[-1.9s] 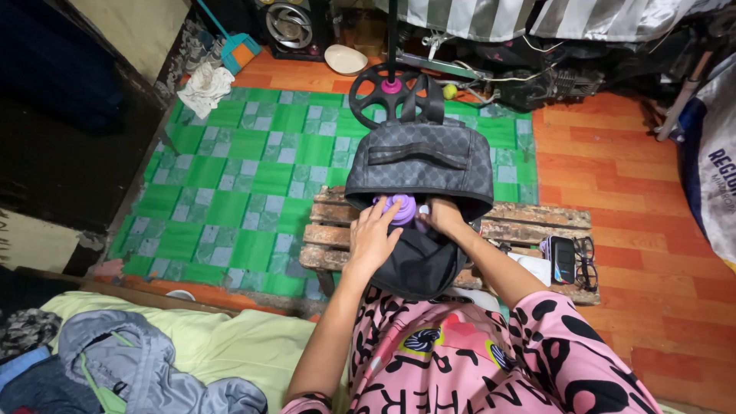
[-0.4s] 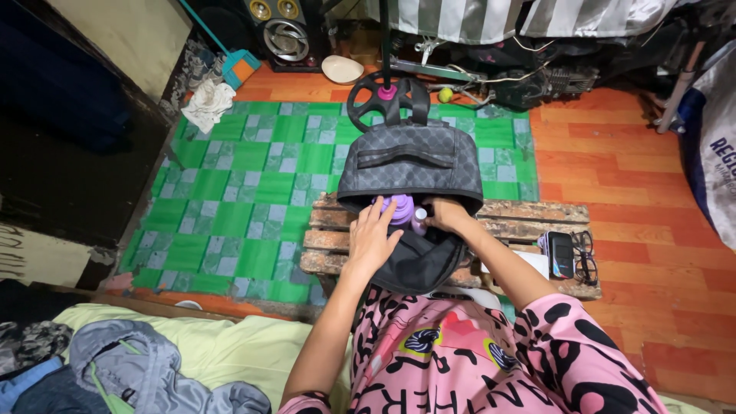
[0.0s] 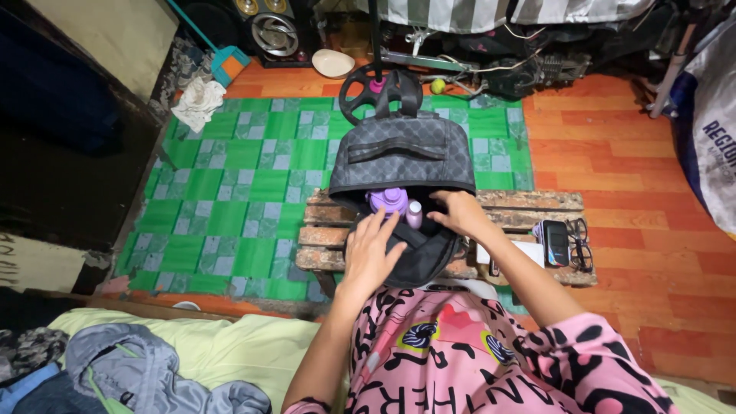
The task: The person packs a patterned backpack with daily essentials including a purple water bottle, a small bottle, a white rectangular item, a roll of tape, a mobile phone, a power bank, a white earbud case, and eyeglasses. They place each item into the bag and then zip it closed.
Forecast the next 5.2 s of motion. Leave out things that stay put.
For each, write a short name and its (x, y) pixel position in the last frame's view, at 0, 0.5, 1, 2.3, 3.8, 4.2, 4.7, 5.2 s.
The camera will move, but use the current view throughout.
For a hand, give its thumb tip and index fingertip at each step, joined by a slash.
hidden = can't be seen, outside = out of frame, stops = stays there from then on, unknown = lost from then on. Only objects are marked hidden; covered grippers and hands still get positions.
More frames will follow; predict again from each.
white earbud case: hidden hidden (526, 255) (545, 246) (520, 219) stops
keys with black strap: (492, 260) (492, 260) (492, 260) (492, 260) (492, 260) (492, 260) (491, 235) (504, 242)
left hand: (403, 246)/(393, 213) (466, 338)/(479, 308) (486, 321)/(494, 291) (489, 312)/(489, 283) (482, 303)/(481, 279) stops
right hand: (430, 216)/(433, 194) (497, 239)/(496, 225) (546, 256)/(552, 244) (536, 257)/(553, 234) (509, 227)/(526, 210) (500, 222)/(506, 217) (493, 236)/(496, 227) (499, 234)/(502, 230)

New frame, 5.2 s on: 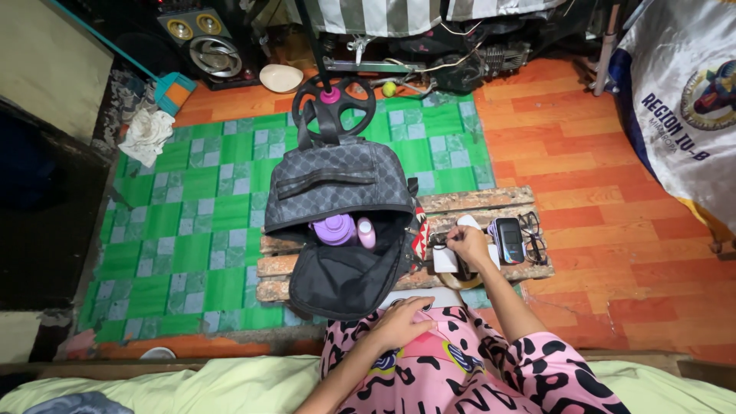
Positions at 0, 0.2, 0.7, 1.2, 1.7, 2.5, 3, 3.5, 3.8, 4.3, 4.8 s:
keys with black strap: (454, 248) (455, 246) (456, 224) (443, 225) (443, 221) (449, 220) stops
left hand: (433, 325)/(431, 298) (433, 326)/(431, 299) (431, 326)/(429, 299) (427, 325)/(425, 298) (426, 324)/(423, 299) (445, 299)/(443, 272) (451, 285)/(445, 254) (445, 273)/(451, 246) (448, 263)/(452, 240) (477, 282)/(464, 243) (461, 289)/(455, 244)
right hand: (447, 241)/(450, 237) (452, 232)/(452, 226) (453, 210)/(454, 206) (441, 211)/(444, 207) (442, 208)/(447, 206) (460, 223)/(459, 212) (484, 259)/(488, 240) (475, 263)/(491, 241) (483, 255)/(491, 243) (497, 254)/(497, 239) (493, 250)/(493, 233)

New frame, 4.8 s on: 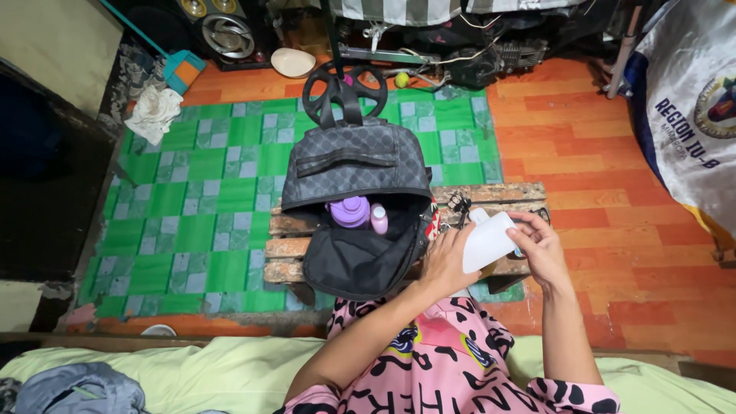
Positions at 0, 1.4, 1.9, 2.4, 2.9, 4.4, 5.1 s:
white rectangular power bank: (488, 241) (412, 229) (389, 220) (369, 233) (361, 233) stops
left hand: (475, 269)/(472, 224) (356, 249)/(364, 230) (353, 320)/(355, 267) (353, 296)/(355, 291) (353, 294)/(355, 291) (358, 289)/(360, 284) (359, 288)/(361, 283)
right hand: (509, 232)/(509, 216) (443, 233)/(445, 214) (408, 223)/(413, 208) (385, 237)/(385, 222) (373, 239)/(373, 223) stops

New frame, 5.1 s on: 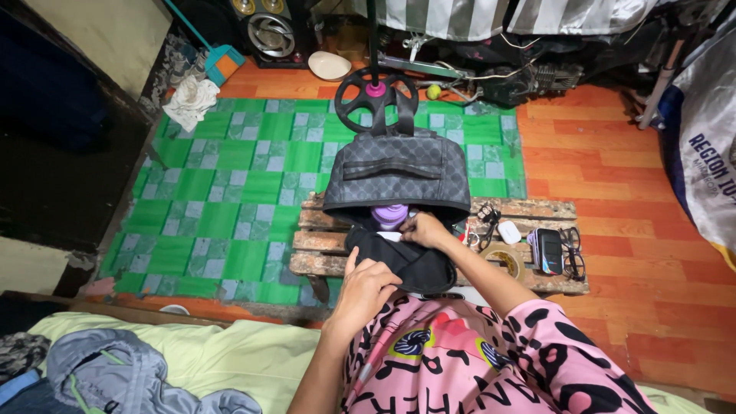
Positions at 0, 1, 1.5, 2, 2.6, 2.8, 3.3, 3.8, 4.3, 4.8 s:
roll of brown packing tape: (500, 265) (500, 265) (505, 266) (504, 267) (507, 274) (506, 271) (511, 263) (516, 260) (500, 259) (477, 255)
left hand: (394, 289)/(397, 284) (412, 299)/(418, 282) (439, 296)/(446, 278) (441, 295)/(447, 279) (445, 295)/(448, 280) (448, 291)/(452, 279) (495, 301)/(494, 274) (488, 289)/(475, 249) (475, 275)/(454, 241) (453, 269)/(433, 234)
right hand: (404, 239)/(403, 229) (519, 243)/(516, 234) (505, 270)/(529, 251) (511, 269)/(526, 253) (517, 276)/(529, 259) (520, 276)/(532, 258) (522, 270)/(531, 250) (525, 266)/(528, 244) (513, 261)/(516, 240) (490, 254)/(490, 234)

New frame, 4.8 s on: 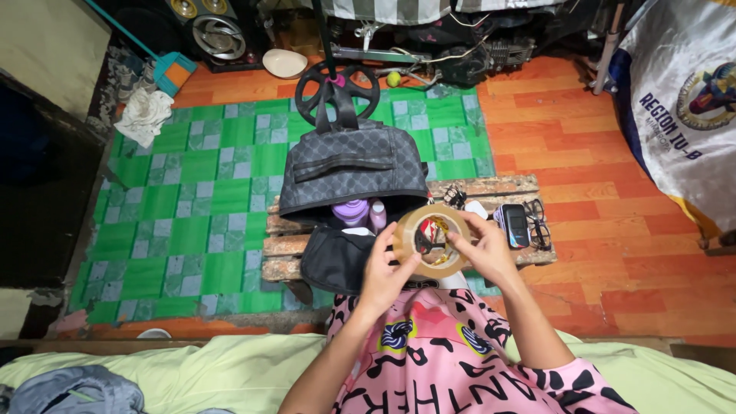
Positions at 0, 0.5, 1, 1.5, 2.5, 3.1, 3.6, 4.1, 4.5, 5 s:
roll of brown packing tape: (432, 240) (377, 229) (363, 229) (377, 223) (394, 218) stops
left hand: (416, 257)/(394, 224) (364, 247)/(342, 218) (357, 240)/(331, 212) (380, 229)/(359, 198) (406, 220)/(387, 197) (408, 215)/(384, 202) (410, 217)/(384, 205) (408, 225)/(389, 209) (406, 227)/(385, 204) (407, 226)/(383, 206)
right hand: (451, 237)/(450, 217) (441, 240)/(424, 225) (420, 259)/(410, 247) (427, 258)/(418, 248) (437, 259)/(428, 250) stops

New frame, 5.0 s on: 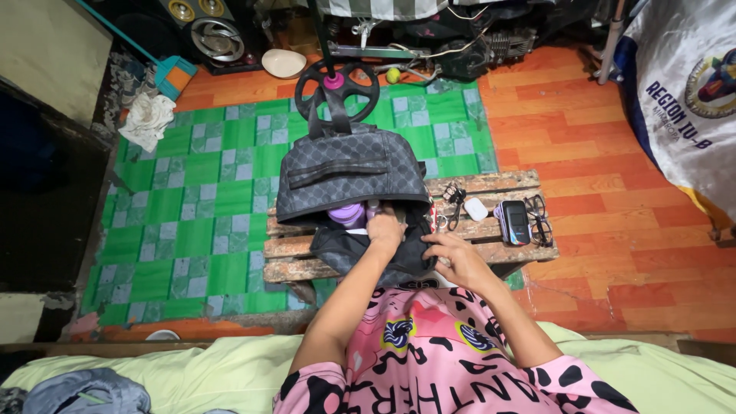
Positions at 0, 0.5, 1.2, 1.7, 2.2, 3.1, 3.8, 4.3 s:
small black mobile phone: (515, 222) (515, 222) (515, 222) (515, 222) (517, 217) (515, 215) (477, 209) (439, 223)
left hand: (407, 226)/(383, 206) (394, 222)/(390, 220) (423, 295)/(420, 261) (420, 284)/(419, 259) (426, 283)/(427, 269) (422, 288)/(424, 276) (420, 278)/(419, 266) (422, 260)/(414, 238)
right hand: (438, 266)/(428, 257) (437, 267)/(427, 256) (439, 267)/(427, 255) (478, 241)/(473, 227) (509, 232)/(529, 216) (505, 230)/(525, 215) (475, 229)/(488, 204) (443, 247)/(451, 217)

